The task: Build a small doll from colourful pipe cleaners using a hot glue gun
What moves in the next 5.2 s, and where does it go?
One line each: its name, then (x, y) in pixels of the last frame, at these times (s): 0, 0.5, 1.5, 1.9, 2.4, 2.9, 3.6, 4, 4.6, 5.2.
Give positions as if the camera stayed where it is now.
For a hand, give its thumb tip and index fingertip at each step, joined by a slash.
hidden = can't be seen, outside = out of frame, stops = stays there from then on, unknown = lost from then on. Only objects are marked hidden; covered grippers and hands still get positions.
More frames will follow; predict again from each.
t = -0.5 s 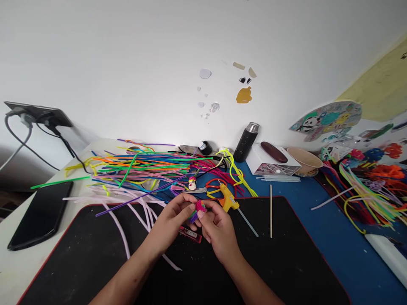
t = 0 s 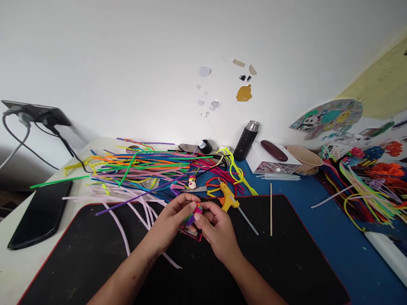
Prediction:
pink, green and purple pipe cleaner doll body: (194, 214) (194, 215) (196, 220) (196, 224) (196, 223) (197, 223) (197, 225) (197, 223) (202, 216) (202, 217)
left hand: (199, 202)/(199, 202) (199, 201)/(199, 203) (194, 197)/(196, 200) (201, 208)/(198, 208) (200, 207)/(199, 207) (196, 200)/(198, 201) (202, 209)/(197, 212) (197, 202)/(198, 202) (202, 223)/(204, 201) (205, 220)/(208, 209)
right hand: (194, 212)/(194, 210) (195, 211)/(195, 211) (200, 214)/(197, 214) (200, 216)/(196, 218) (200, 217)/(196, 217) (200, 217)/(197, 217) (200, 219)/(197, 220) (201, 218)/(198, 218) (204, 211)/(201, 213) (203, 212)/(202, 215)

